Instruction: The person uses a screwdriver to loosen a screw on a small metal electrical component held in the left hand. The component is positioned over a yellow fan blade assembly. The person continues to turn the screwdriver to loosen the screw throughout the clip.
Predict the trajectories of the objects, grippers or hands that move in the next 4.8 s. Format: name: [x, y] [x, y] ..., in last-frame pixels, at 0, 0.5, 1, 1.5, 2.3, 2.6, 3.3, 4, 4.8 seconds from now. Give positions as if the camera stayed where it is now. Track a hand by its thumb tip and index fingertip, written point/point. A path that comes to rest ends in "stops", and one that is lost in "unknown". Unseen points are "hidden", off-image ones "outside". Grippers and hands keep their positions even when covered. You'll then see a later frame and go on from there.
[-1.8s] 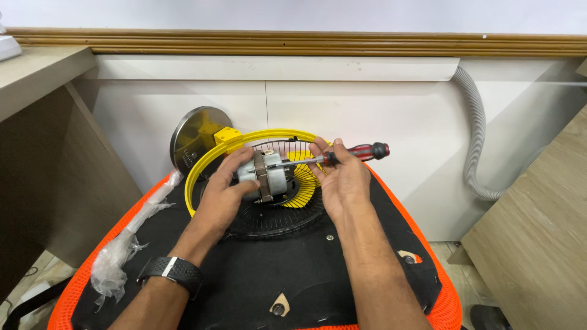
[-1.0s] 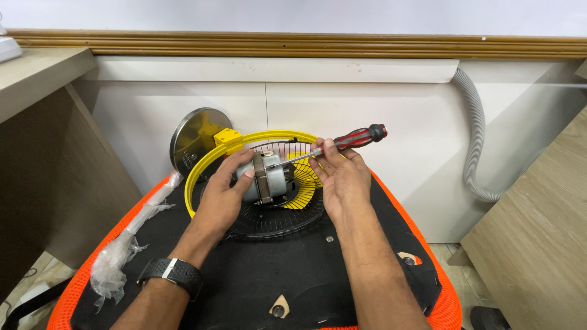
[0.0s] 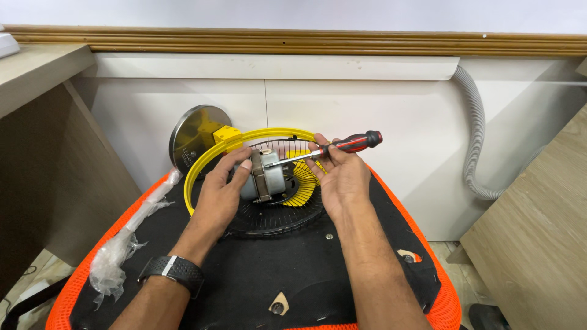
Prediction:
left hand: [249, 164]/[252, 151] [261, 187]/[253, 149] [270, 174]/[227, 153] [277, 177]/[235, 154] [285, 194]/[247, 151] [280, 176]/[250, 154] [251, 165]/[255, 155] stops

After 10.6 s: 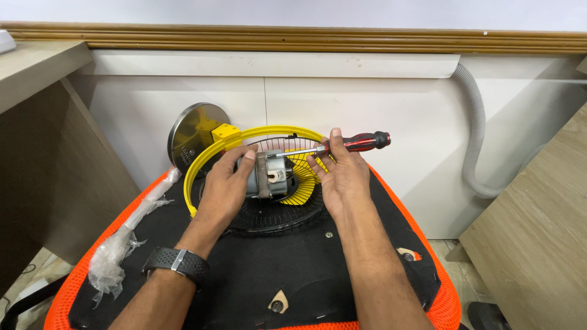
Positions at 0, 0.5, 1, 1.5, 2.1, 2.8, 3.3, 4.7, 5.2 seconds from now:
right hand: [336, 133]/[332, 142] [345, 133]/[334, 137] [341, 138]/[338, 135] [341, 138]/[338, 137] [341, 131]/[334, 134] [339, 139]/[340, 136] [341, 138]/[338, 138] [344, 145]/[336, 142] [342, 144]/[336, 142]

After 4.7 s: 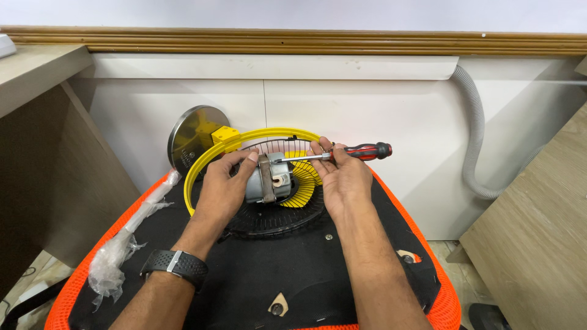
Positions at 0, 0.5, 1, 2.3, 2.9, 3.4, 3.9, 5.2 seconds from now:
left hand: [256, 155]/[256, 157] [256, 156]/[257, 156] [255, 157]/[258, 153] [255, 169]/[258, 153] [256, 170]/[258, 153] [256, 170]/[257, 152] [255, 170]/[256, 153] [258, 166]/[258, 151]
right hand: [342, 147]/[335, 144] [341, 146]/[334, 144] [338, 142]/[336, 143] [336, 138]/[331, 141] stops

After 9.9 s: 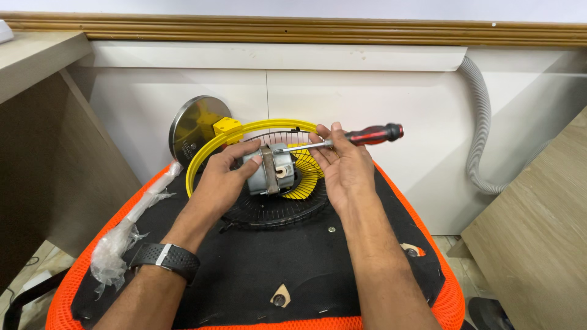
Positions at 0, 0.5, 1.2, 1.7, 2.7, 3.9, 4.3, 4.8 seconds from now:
small silver electric motor: [269, 169] [269, 169] [268, 169] [244, 159] [239, 162] [247, 163] stops
red and black screwdriver: [343, 140] [341, 143] [341, 136] [334, 143] [317, 137] stops
left hand: [259, 158]/[258, 143] [258, 157]/[260, 143] [261, 159]/[260, 144] [260, 183]/[230, 147] [260, 185]/[220, 150] [269, 185]/[230, 139] [268, 182]/[228, 139] [268, 179]/[226, 139]
right hand: [339, 131]/[336, 133] [338, 128]/[331, 134] [338, 131]/[332, 133] [333, 130]/[329, 134] [309, 130]/[308, 133] [311, 131]/[319, 126] [311, 130]/[310, 127] [313, 130]/[314, 127]

